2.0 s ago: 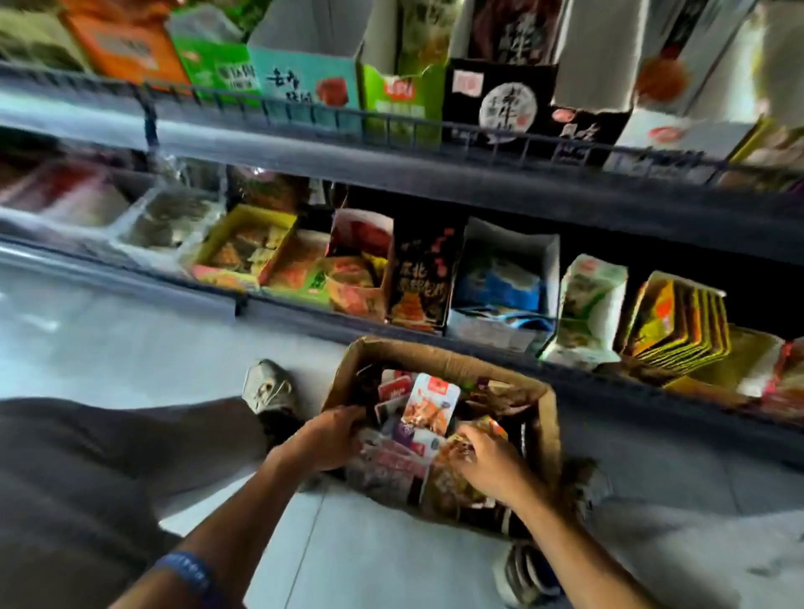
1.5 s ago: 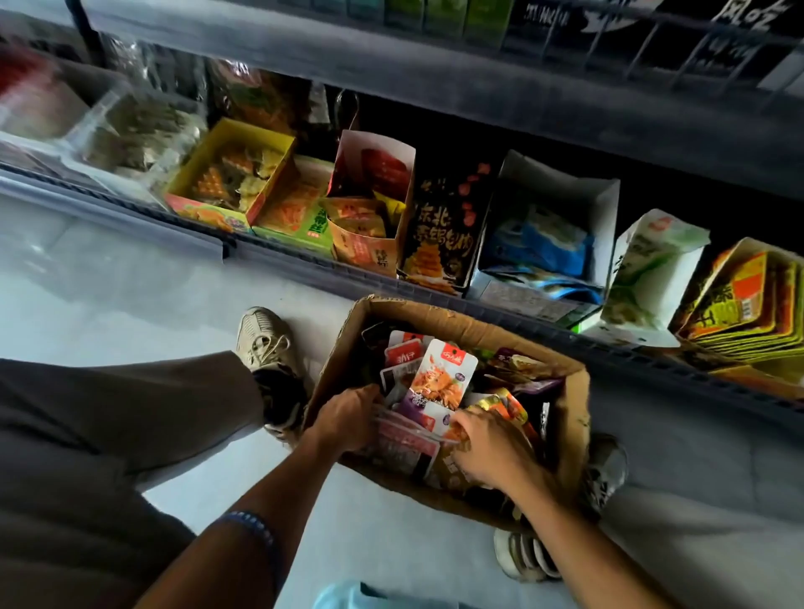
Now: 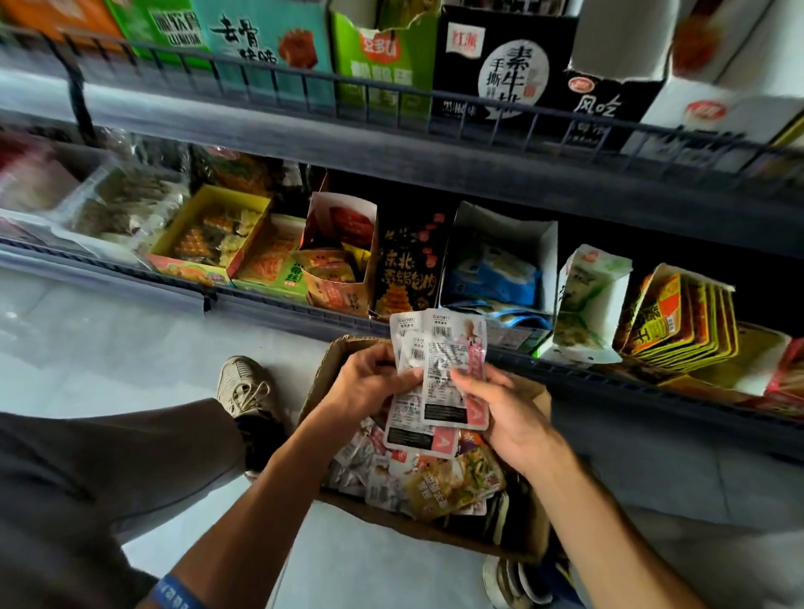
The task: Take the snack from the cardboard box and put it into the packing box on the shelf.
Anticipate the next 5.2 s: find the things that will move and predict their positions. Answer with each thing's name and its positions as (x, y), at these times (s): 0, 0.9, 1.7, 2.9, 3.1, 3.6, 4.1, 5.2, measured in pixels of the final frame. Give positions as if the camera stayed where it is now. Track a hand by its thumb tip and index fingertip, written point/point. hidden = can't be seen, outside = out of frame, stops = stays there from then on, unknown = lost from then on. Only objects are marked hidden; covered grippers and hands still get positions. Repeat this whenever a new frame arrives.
bunch of pink-and-white snack packets: (436, 380) (435, 372) (451, 371) outside outside outside outside outside
left hand: (422, 377)/(417, 366) (436, 387)/(432, 357) (461, 365)/(448, 323) outside outside outside outside outside
right hand: (444, 380)/(440, 368) (463, 332)/(478, 316) (469, 349)/(477, 325) outside outside outside outside outside

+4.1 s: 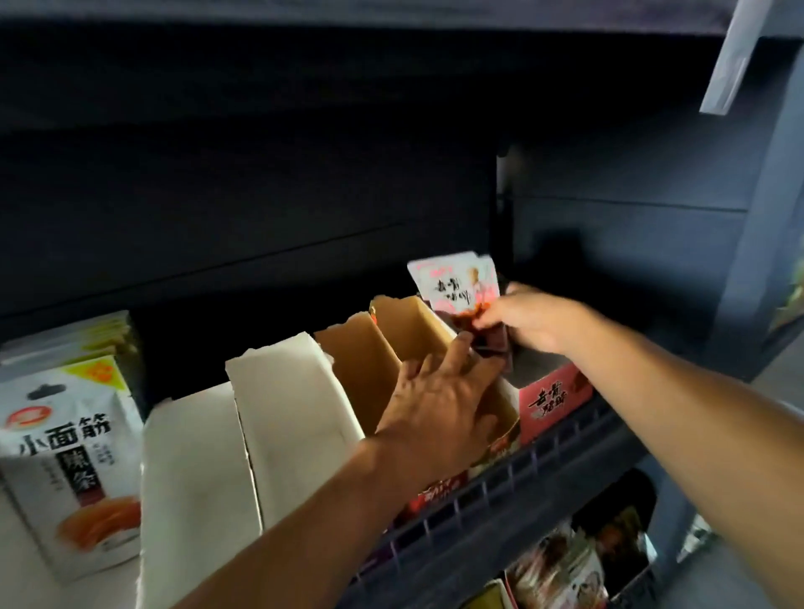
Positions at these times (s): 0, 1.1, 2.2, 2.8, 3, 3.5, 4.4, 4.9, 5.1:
right hand: (480, 335)/(470, 320) (485, 316)/(486, 265) outside outside outside outside outside outside outside

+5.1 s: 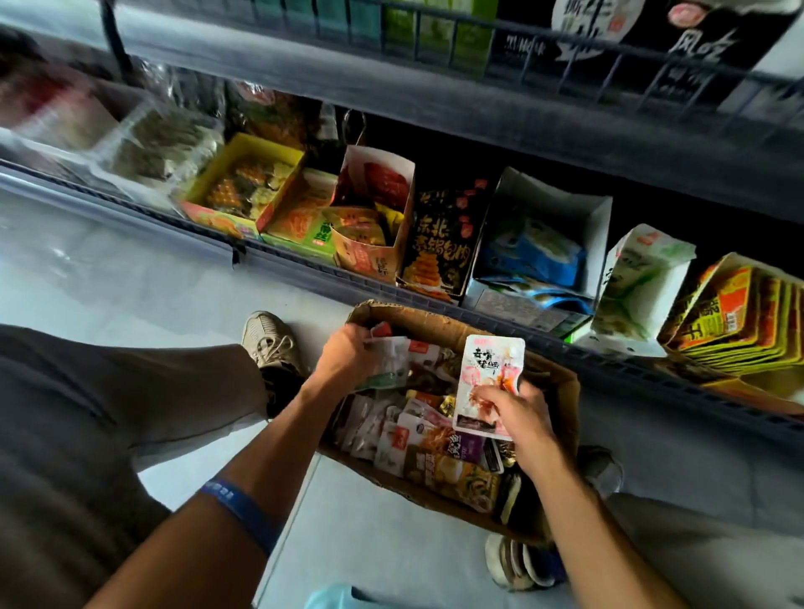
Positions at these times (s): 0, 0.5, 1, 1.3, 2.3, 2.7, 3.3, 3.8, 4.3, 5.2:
pink-and-white snack packet: (489, 385) (488, 396) (484, 409) (482, 411) (503, 423) (491, 411) (453, 413) (453, 413) hidden hidden
green-and-white snack packet: (381, 362) (383, 333) (383, 368) (383, 368) (383, 368) (383, 368) hidden hidden hidden hidden
bunch of white spicy gluten strip packets: hidden hidden hidden hidden (386, 426) (387, 420) (450, 251) (586, 295) outside outside
left hand: (372, 344)/(376, 349) (359, 328)/(369, 318) (377, 435)/(367, 418) (387, 422)/(365, 407) (396, 425)/(383, 412) (401, 415)/(391, 402) (394, 287)/(396, 293) (545, 287)/(523, 206) outside outside
right hand: (477, 390)/(483, 382) (484, 391)/(484, 386) (480, 405)/(484, 399) (478, 405)/(481, 398) (498, 418)/(500, 411) (487, 406)/(492, 402) (452, 382)/(447, 344) (577, 325)/(590, 256) outside outside

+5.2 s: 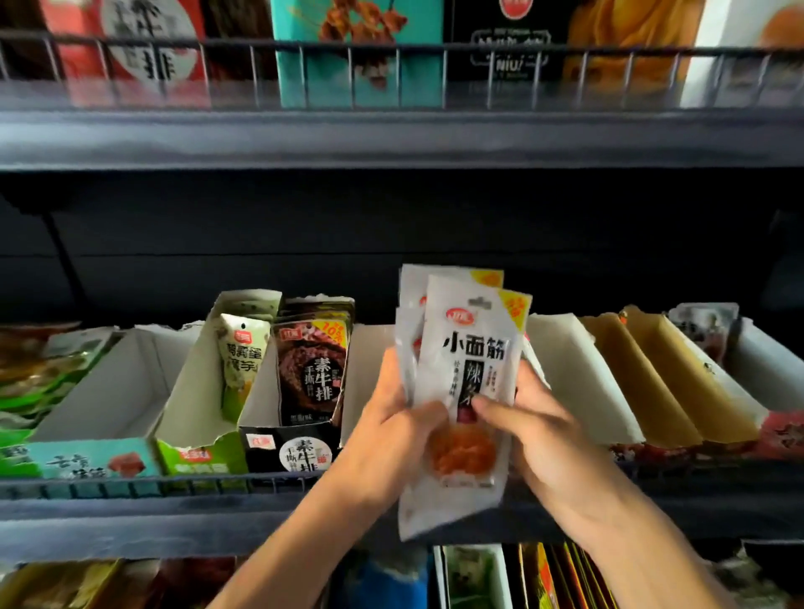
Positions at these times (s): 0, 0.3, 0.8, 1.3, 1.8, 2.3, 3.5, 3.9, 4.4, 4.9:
bunch of white spicy gluten strip packets: (460, 396) (459, 294) (443, 351) (440, 357) (441, 361) (449, 372) (440, 357) stops
left hand: (451, 397)/(452, 339) (441, 335)/(431, 299) (431, 365)/(404, 301) (433, 352)/(414, 334) (427, 359)/(412, 341) (417, 354)/(417, 368) (411, 375)/(415, 345) (426, 412)/(403, 344) outside outside
right hand: (472, 388)/(471, 330) (462, 325)/(475, 274) (463, 343)/(469, 295) (460, 335)/(467, 260) (459, 348)/(484, 274) (496, 364)/(513, 324) (440, 409)/(446, 356) (451, 463)/(474, 375) outside outside

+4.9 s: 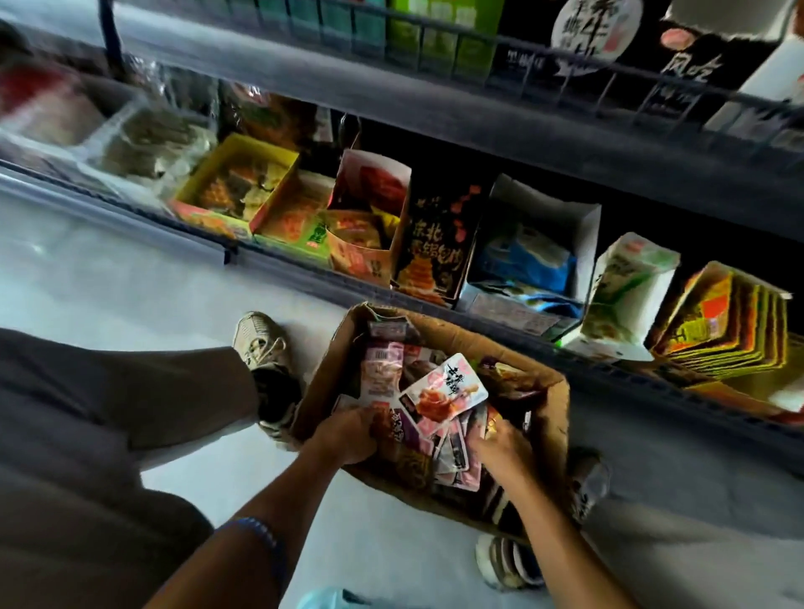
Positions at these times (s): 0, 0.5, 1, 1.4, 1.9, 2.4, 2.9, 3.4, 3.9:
pink-and-white snack packet: (442, 394) (440, 391) (409, 379) hidden hidden hidden hidden hidden hidden
bunch of pink-and-white snack packets: (455, 452) (440, 446) (468, 430) (496, 438) (493, 433) (465, 381) (477, 374) (498, 397) (469, 395)
gold foil snack packet: (497, 441) (483, 426) (471, 382) (502, 381) (411, 370) hidden hidden hidden hidden
gold foil snack packet: hidden hidden hidden hidden hidden hidden (463, 319) (499, 356) hidden
left hand: (383, 425)/(375, 412) (396, 423)/(393, 410) (390, 384)/(382, 394) (429, 367)/(423, 365) (390, 352)/(381, 357) (437, 330)/(472, 358) (466, 332)/(492, 343) (494, 417)/(496, 389) (451, 407)/(445, 380)
right hand: (470, 429)/(483, 421) (426, 425)/(447, 427) (484, 426)/(489, 423) (522, 433)/(524, 421) (513, 431)/(518, 414) (463, 416)/(467, 378) (488, 390)/(495, 345) (509, 380)/(515, 378) (509, 398)/(510, 391)

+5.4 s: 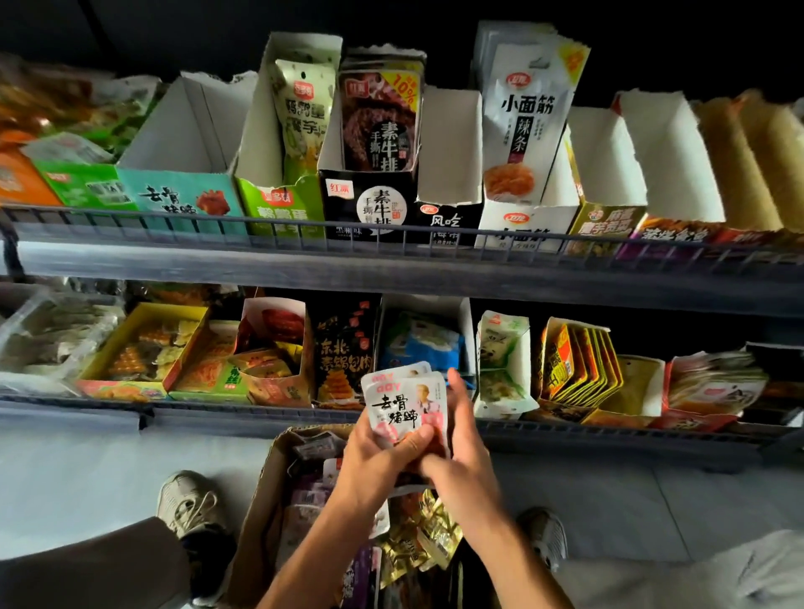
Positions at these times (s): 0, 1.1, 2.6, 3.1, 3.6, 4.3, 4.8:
pink-and-white snack packet: hidden hidden (363, 509) (363, 509) (363, 509) (351, 482) (315, 525)
bunch of pink-and-white snack packets: (407, 421) outside hidden hidden hidden hidden hidden
gold foil snack packet: (433, 527) (433, 527) (433, 527) (433, 527) (433, 527) (447, 496) (448, 496)
left hand: (434, 433)/(418, 412) outside (418, 464)/(396, 412) unknown
right hand: (414, 454)/(445, 365) outside (498, 433)/(485, 390) (387, 578)/(384, 553) (393, 586)/(392, 578) (417, 522)/(417, 511) (448, 521)/(449, 464)

